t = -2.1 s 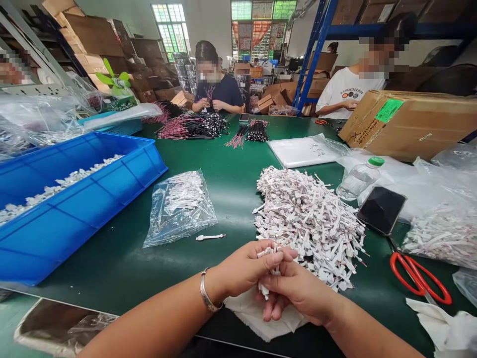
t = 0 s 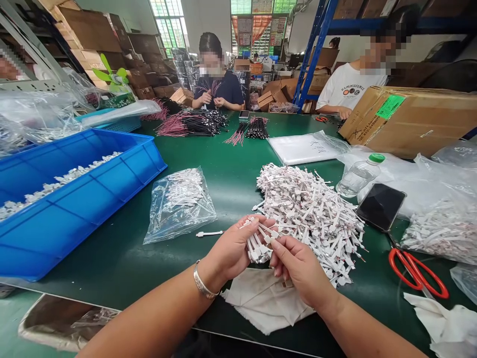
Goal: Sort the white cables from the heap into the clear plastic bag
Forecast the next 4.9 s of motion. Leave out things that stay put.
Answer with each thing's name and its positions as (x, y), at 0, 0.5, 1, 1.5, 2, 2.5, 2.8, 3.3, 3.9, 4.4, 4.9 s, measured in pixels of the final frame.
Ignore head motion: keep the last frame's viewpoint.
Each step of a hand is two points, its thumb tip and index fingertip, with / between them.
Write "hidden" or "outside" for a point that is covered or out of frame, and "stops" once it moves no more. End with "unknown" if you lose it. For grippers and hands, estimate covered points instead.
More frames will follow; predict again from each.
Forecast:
left hand: (260, 220)/(265, 218) (257, 218)/(265, 217) (260, 221)/(271, 221) (258, 220)/(269, 220) (265, 223)/(278, 223) (265, 224)/(279, 224) (262, 221)/(276, 222) (265, 221)/(279, 223) (262, 222)/(278, 224) (258, 219)/(271, 220) (260, 220)/(274, 222)
right hand: (272, 241)/(273, 257) (268, 246)/(269, 257) (261, 255)/(262, 262) (261, 258)/(263, 267) (262, 252)/(257, 273) (260, 258)/(265, 271) (260, 260)/(261, 275) (256, 268)/(260, 283) (262, 260)/(265, 275) (264, 260)/(264, 273) (264, 261)/(261, 276)

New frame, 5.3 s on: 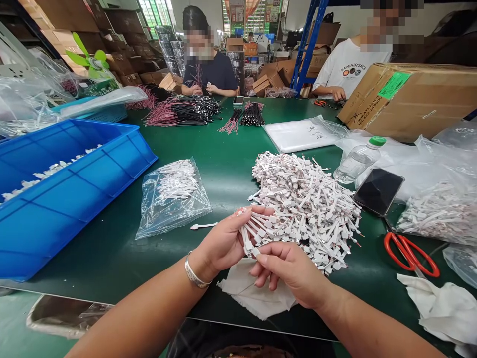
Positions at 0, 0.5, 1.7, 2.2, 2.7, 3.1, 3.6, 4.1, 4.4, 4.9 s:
bunch of short white cables: (254, 229) (233, 202) (244, 211) (241, 206) (242, 210) (246, 223) (249, 228) stops
left hand: (250, 210)/(266, 212) (228, 190)/(238, 186) (241, 196)/(249, 189) (242, 194)/(249, 186) (240, 199)/(248, 193) (246, 205)/(258, 204) (248, 208)/(261, 211) (249, 210)/(263, 213) stops
right hand: (256, 255)/(253, 263) (266, 262)/(268, 272) outside outside/(464, 173) outside (304, 218)/(299, 224) (271, 220)/(266, 232) (260, 239)/(261, 243) (261, 234)/(264, 246) (250, 248)/(254, 261)

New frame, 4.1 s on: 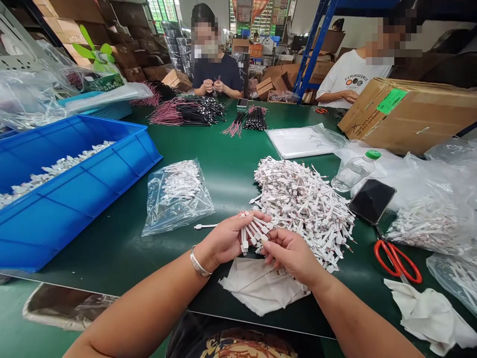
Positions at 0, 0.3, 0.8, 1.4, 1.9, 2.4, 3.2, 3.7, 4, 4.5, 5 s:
bunch of short white cables: (254, 232) (254, 231) (254, 232) (253, 232) (272, 255) (272, 247) (265, 242) (267, 242) (265, 244) (261, 249) (260, 251)
left hand: (254, 214)/(266, 217) (255, 216)/(268, 218) (255, 216)/(266, 218) (255, 214)/(266, 215) (288, 296)/(300, 239) (264, 234)/(255, 195) (246, 208)/(266, 210) (260, 224)/(264, 213) (262, 228)/(266, 216) (265, 232)/(263, 232) (256, 216)/(261, 227)
right hand: (263, 241)/(263, 244) (264, 237)/(265, 248) (254, 249)/(256, 262) (253, 258)/(257, 276) (279, 238)/(252, 242) (263, 254)/(251, 260) (262, 251)/(252, 255) (261, 253)/(252, 253) (258, 256)/(254, 264) (257, 263)/(251, 270) (259, 266)/(250, 270)

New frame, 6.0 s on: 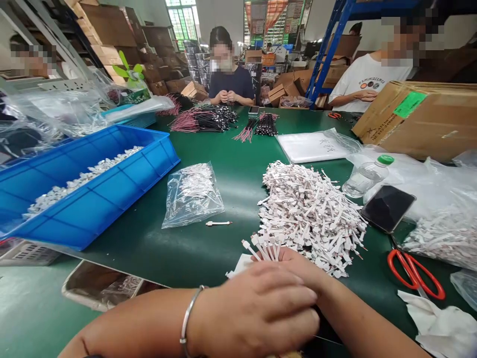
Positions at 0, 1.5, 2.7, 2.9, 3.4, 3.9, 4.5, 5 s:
bunch of short white cables: (262, 250) (238, 245) hidden hidden hidden hidden hidden hidden
bunch of short white cables: hidden hidden hidden hidden hidden hidden (263, 218) (253, 217)
left hand: (289, 337)/(317, 321) (239, 250)/(244, 258) (172, 210)/(176, 210) (172, 210)/(177, 211) (191, 220)/(191, 210) (266, 235)/(272, 226) (258, 227)/(259, 226) (248, 222)/(245, 227)
right hand: (261, 266)/(256, 273) (257, 267)/(248, 257) (185, 214)/(187, 206) (185, 210)/(187, 201) (195, 311)/(190, 291) (273, 279)/(265, 270) (262, 243)/(270, 214) (262, 241)/(270, 214)

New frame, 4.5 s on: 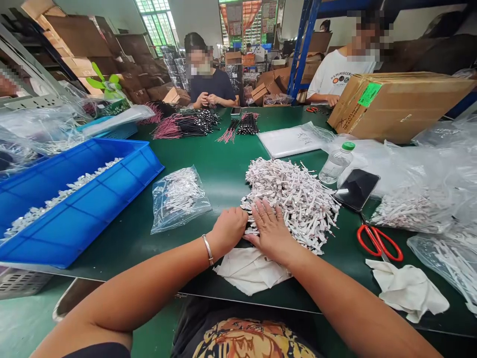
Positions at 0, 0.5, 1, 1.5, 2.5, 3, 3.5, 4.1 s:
bunch of short white cables: (245, 213) (234, 213) (251, 213) (239, 221) (235, 226) (247, 229) (254, 233) (256, 229)
left hand: (241, 223)/(242, 222) (229, 218)/(227, 224) (262, 219)/(268, 222) (242, 228)/(247, 224) (241, 226)/(246, 225) (247, 231)/(257, 227) (263, 238)/(273, 238) (259, 256)/(258, 208)
right hand: (246, 236)/(252, 208) (244, 235)/(250, 209) (256, 218)/(253, 204) (237, 245)/(240, 216) (239, 243)/(243, 215) (253, 232)/(248, 209) (240, 253)/(239, 256) (251, 236)/(244, 244)

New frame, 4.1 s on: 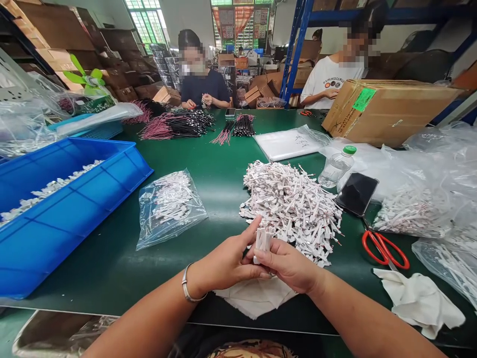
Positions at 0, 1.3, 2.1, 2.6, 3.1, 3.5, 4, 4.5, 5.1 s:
bunch of short white cables: (262, 244) (255, 248) (253, 252) (252, 253) (249, 258) (252, 251) (251, 251) (248, 250) (243, 240)
left hand: (267, 275)/(262, 218) (258, 236)/(255, 256) (250, 231)/(246, 236) (253, 231)/(256, 221) (254, 240)/(250, 240) (245, 224)/(255, 220) (259, 246)/(270, 238) (251, 231)/(262, 239) (244, 221)/(252, 224)
right hand: (258, 254)/(249, 261) (248, 258)/(244, 257) (248, 259)/(243, 262) (249, 261)/(245, 265) (245, 269)/(242, 272) (249, 260)/(245, 262) (248, 265)/(247, 274) (248, 270)/(243, 268) (258, 239)/(257, 253)

